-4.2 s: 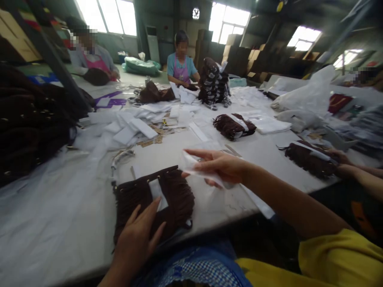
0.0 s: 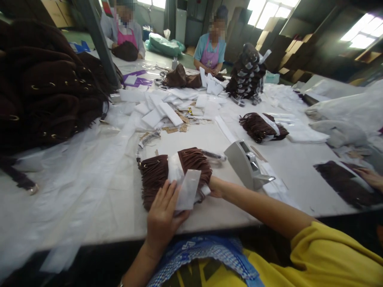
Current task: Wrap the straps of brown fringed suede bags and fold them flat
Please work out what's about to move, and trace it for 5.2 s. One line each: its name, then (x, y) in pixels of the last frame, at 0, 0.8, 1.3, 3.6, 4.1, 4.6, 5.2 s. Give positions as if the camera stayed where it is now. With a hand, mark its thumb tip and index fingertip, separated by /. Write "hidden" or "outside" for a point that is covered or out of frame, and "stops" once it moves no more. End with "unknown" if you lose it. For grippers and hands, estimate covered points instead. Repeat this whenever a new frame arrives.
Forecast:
brown fringed suede bag: (174, 177) (169, 162) (180, 160) hidden (181, 182) (185, 179) (183, 178)
white translucent wrapping strip: (187, 188) (187, 170) (178, 139) hidden (182, 184) (184, 180) (182, 178)
coiled plastic-wrapped strap: (214, 156) (205, 152) (205, 152) (190, 147) (188, 141) (185, 155) (183, 156)
left hand: (186, 207)/(181, 187) (182, 186)/(184, 171) (181, 166)/(170, 163) unknown
right hand: (191, 175)/(189, 178) (203, 204)/(198, 201) (206, 225)/(204, 224) (193, 143)/(190, 136) (192, 137)/(186, 133) (189, 151)/(183, 154) (192, 167)/(182, 154)

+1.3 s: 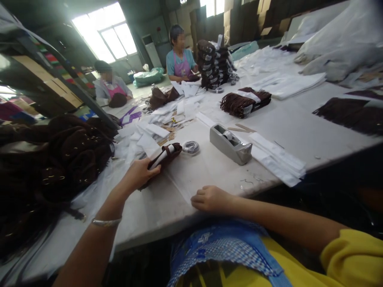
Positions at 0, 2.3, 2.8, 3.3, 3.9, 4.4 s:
brown fringed suede bag: (160, 162) hidden (169, 178) stops
white translucent wrapping strip: (151, 147) hidden (170, 179) stops
coiled plastic-wrapped strap: (191, 148) (174, 150) (166, 145) (168, 157) (169, 158) (171, 162)
right hand: (197, 205)/(198, 205) (174, 146)/(171, 141) (170, 141)/(164, 140) (171, 153)/(167, 157) (176, 164)/(168, 158) (175, 162)/(165, 156)

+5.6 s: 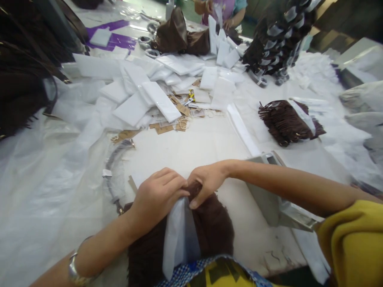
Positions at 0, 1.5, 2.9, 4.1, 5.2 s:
brown fringed suede bag: (181, 233) (186, 230) (192, 234) stops
white translucent wrapping strip: (180, 235) (189, 244) (194, 243) stops
plastic-wrapped strap with buckle: (112, 163) (112, 163) (79, 180) (100, 202) (93, 220)
left hand: (188, 189)/(184, 189) outside/(192, 263) (74, 170)/(80, 159) (75, 228)/(85, 187) outside/(90, 231)
right hand: (194, 209)/(193, 205) outside (101, 227)/(111, 182) (117, 236)/(124, 198) (112, 240)/(111, 247)

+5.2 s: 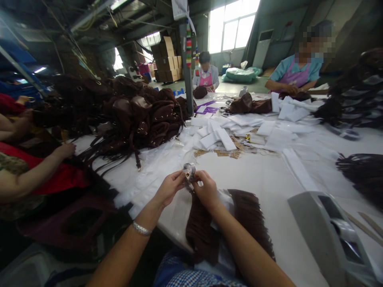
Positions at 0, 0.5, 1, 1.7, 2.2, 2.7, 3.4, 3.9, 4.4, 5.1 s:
plastic-wrapped strap with buckle: (189, 172) (187, 172) (191, 171) (195, 170) (197, 171) (197, 171) (200, 173) (199, 175) (196, 173) (199, 176)
left hand: (187, 173)/(191, 172) (186, 173)/(189, 170) (186, 170)/(188, 165) (192, 172)/(192, 167) (194, 174)/(192, 166) (196, 174)/(196, 170) (198, 178)/(195, 170) (199, 177)/(197, 170) unknown
right hand: (194, 180)/(194, 181) (189, 183)/(192, 180) (191, 179)/(197, 181) (193, 178)/(196, 175) (198, 176)/(195, 182) (196, 175)/(195, 183) (204, 171)/(201, 181) (199, 174)/(200, 181) (199, 171)/(196, 183) (231, 233)/(223, 219)

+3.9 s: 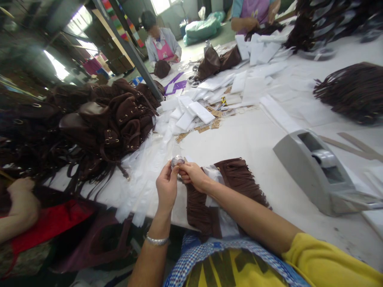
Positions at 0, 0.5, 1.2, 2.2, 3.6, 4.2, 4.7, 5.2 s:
brown fringed suede bag: (223, 197) (223, 197) (219, 194) (217, 187) (215, 189) (216, 176) (215, 178) (216, 179)
white translucent wrapping strip: (213, 179) (213, 179) (211, 186) (218, 186) (223, 197) (220, 188) stops
right hand: (175, 163)/(181, 169) (175, 160)/(179, 172) (222, 205)/(212, 196) (245, 221)/(221, 212) (240, 238)/(227, 226) (236, 243)/(228, 227) (225, 265)/(216, 260) outside

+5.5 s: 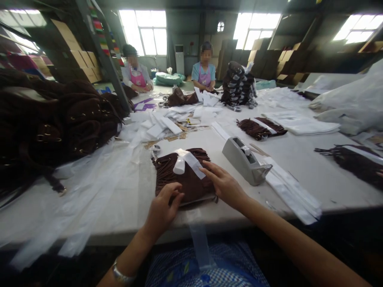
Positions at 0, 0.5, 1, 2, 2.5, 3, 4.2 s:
white translucent wrapping strip: (191, 163) (186, 162) (188, 163) (187, 178) (190, 173) (193, 170) (188, 174)
left hand: (181, 194)/(181, 185) (177, 176)/(177, 162) (184, 178)/(188, 175) (191, 195)/(189, 187) unknown
right hand: (216, 180)/(200, 169) (199, 165)/(188, 163) (195, 162)/(189, 152) (180, 154)/(173, 156) (184, 156)/(182, 158) (188, 149)/(184, 152) (192, 189)/(181, 181)

